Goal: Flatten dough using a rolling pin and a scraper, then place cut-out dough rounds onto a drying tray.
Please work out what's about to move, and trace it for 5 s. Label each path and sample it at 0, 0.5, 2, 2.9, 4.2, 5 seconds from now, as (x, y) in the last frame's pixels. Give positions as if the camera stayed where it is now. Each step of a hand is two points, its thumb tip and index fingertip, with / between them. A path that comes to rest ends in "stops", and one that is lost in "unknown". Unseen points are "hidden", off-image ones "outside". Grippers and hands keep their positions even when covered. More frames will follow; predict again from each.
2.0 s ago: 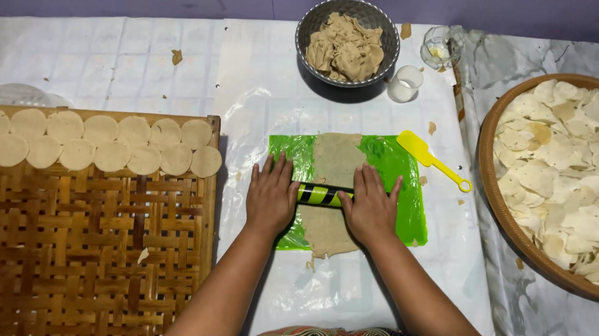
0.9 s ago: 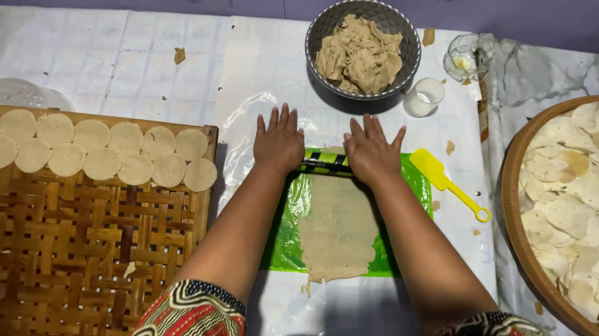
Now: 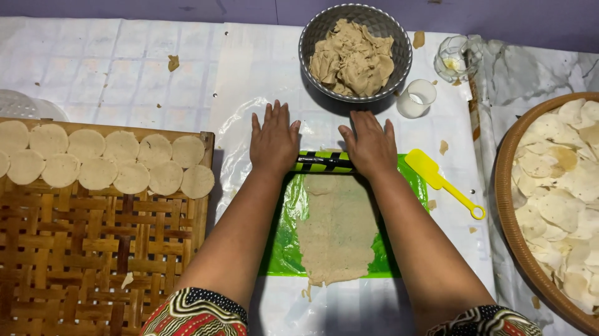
green and black striped rolling pin: (326, 162) (327, 205) (337, 218) (338, 262) outside outside
yellow plastic scraper: (442, 182) (442, 182) (442, 182) (442, 182) (354, 291) (430, 269)
left hand: (297, 121)/(285, 107) (302, 213)/(299, 188) (315, 174)/(298, 146) (306, 232)/(299, 200) outside/(319, 316) outside/(324, 320)
right hand: (342, 126)/(352, 113) (352, 219)/(354, 194) (362, 186)/(368, 169) (365, 227)/(368, 204) (358, 304)/(360, 297) (431, 280)/(446, 261)

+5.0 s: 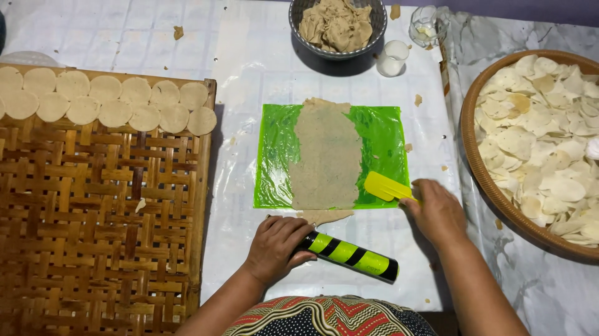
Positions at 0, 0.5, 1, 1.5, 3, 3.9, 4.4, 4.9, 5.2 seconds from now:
green and black striped rolling pin: (343, 253) (341, 255) (342, 252) (338, 250) (322, 215) (308, 135) (305, 152) (346, 136) (370, 121)
small strip of dough: (326, 217) (308, 214) (300, 158) (293, 150) (295, 141) (295, 141) (295, 141) (292, 127) (295, 126)
left hand: (318, 256)/(312, 225) (315, 256)/(309, 227) (316, 255)/(310, 226) (311, 250)/(309, 224) (290, 224)/(287, 199) (284, 102)/(282, 91) (278, 136)/(274, 123) (287, 124)/(286, 113) (292, 123)/(289, 118)
right hand: (405, 201)/(417, 185) (320, 213)/(325, 213) (308, 150)/(306, 152) (296, 152)/(293, 146) (324, 221)/(323, 187) (321, 102)/(326, 91) (313, 149)/(322, 129) (369, 166)/(378, 141) (383, 154)/(399, 135)

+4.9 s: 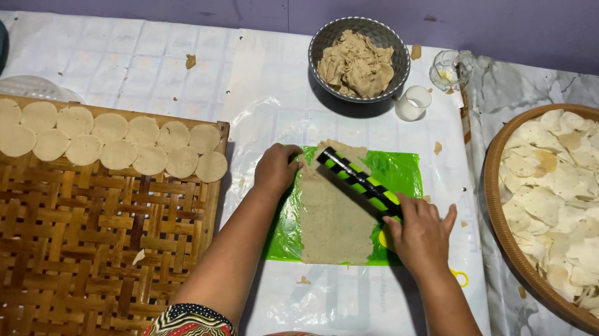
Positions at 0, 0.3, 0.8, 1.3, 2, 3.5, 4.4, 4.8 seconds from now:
green and black striped rolling pin: (365, 187) (391, 173) (333, 181) (321, 174) (322, 167) (323, 158) (325, 174) (336, 203)
left hand: (301, 166)/(300, 154) (308, 170)/(305, 164) (286, 175)/(295, 163) (294, 146)/(289, 138) (294, 130)/(287, 117) (293, 96)/(279, 92) (297, 117)/(289, 100) (313, 193)/(298, 162)
right hand: (389, 221)/(399, 196) (405, 211)/(423, 190) (357, 204)/(361, 177) (335, 162)/(346, 145) (337, 138)/(349, 130) (341, 148)/(351, 138) (344, 135)/(356, 113) (359, 210)/(360, 186)

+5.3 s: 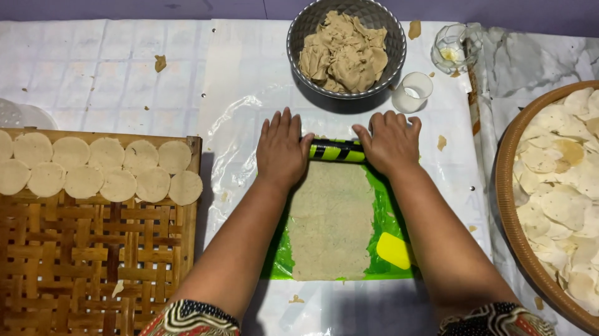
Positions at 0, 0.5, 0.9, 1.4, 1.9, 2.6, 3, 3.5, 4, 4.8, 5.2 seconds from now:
green and black striped rolling pin: (339, 151) (355, 171) (412, 202) (412, 202) (412, 202) (412, 202) (412, 202) (412, 202) (412, 202) (412, 202) (418, 201)
yellow plastic scraper: (406, 256) (406, 256) (432, 285) (420, 228) (391, 222) (391, 222) (391, 222) (391, 222) (391, 222) (398, 232) (405, 233)
lump of dough: hidden hidden hidden hidden hidden (354, 49) (363, 52) (323, 148) (295, 221) (278, 232) (278, 232)
torn piece of dough: hidden hidden hidden hidden hidden hidden hidden hidden (249, 246) (322, 94) hidden
left hand: (314, 135)/(297, 116) (304, 179)/(289, 145) (291, 223)/(268, 191) (291, 222)/(270, 190) (294, 218)/(272, 187) (291, 217)/(269, 185) (297, 168)/(286, 138) (333, 138)/(326, 129) (250, 240)/(243, 221) (332, 112)/(321, 66) (344, 96)/(332, 50)
right hand: (355, 126)/(375, 131) (375, 195)/(388, 171) (427, 259)/(441, 252) (415, 222)/(411, 211) (366, 86)/(381, 72) (366, 68)/(370, 43) (373, 42)/(374, 40) (332, 150)/(328, 134) (306, 223)/(308, 191) (388, 222)/(390, 210) (432, 230)/(439, 198)

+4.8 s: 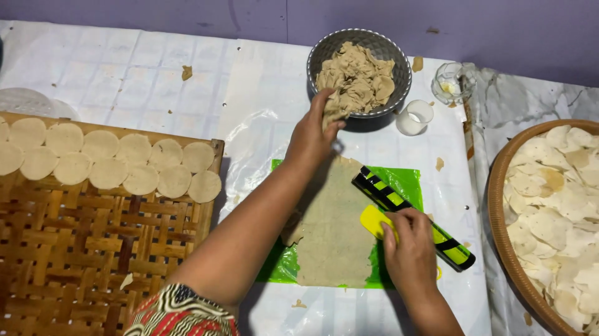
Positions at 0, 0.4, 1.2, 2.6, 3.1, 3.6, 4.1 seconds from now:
green and black striped rolling pin: (413, 218) (412, 212) (404, 196) (311, 218) (307, 225) (311, 250) (310, 216)
left hand: (341, 124)/(333, 84) (351, 112)/(343, 71) (325, 176)/(307, 147) (275, 196)/(269, 173) (269, 204)/(262, 182) (271, 223)/(269, 201) (273, 169)/(265, 153)
right hand: (385, 227)/(388, 216) (424, 240)/(431, 210) (417, 239)/(430, 206) (310, 220)/(330, 187) (316, 236)/(313, 201) (311, 253)/(326, 220) (317, 179)/(325, 160)

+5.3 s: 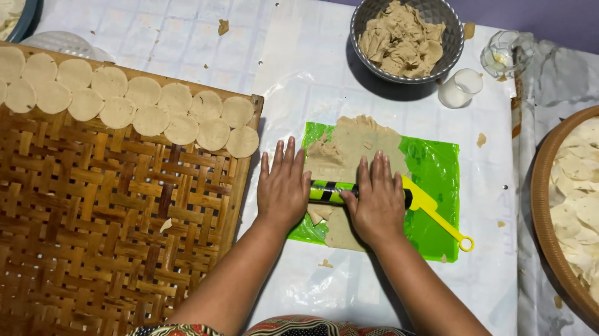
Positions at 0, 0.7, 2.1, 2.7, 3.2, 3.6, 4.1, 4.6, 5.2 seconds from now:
green and black striped rolling pin: (341, 193) (338, 165) (334, 186) (334, 194) (331, 215) (330, 223) (324, 230) (342, 148) (339, 149)
left hand: (309, 172)/(302, 150) (308, 120)/(298, 101) (307, 154)/(302, 132) (299, 162)/(294, 135) (294, 202)/(287, 176) (299, 193)/(294, 165) (294, 242)/(296, 213) (318, 139)/(313, 123) (311, 128)/(304, 118)
right hand: (341, 190)/(363, 158) (346, 132)/(357, 111) (344, 161)/(356, 138) (351, 167)/(364, 147) (346, 206)/(356, 180) (350, 193)/(355, 172) (356, 247)/(354, 216) (359, 164)/(357, 137) (346, 166)/(354, 138)

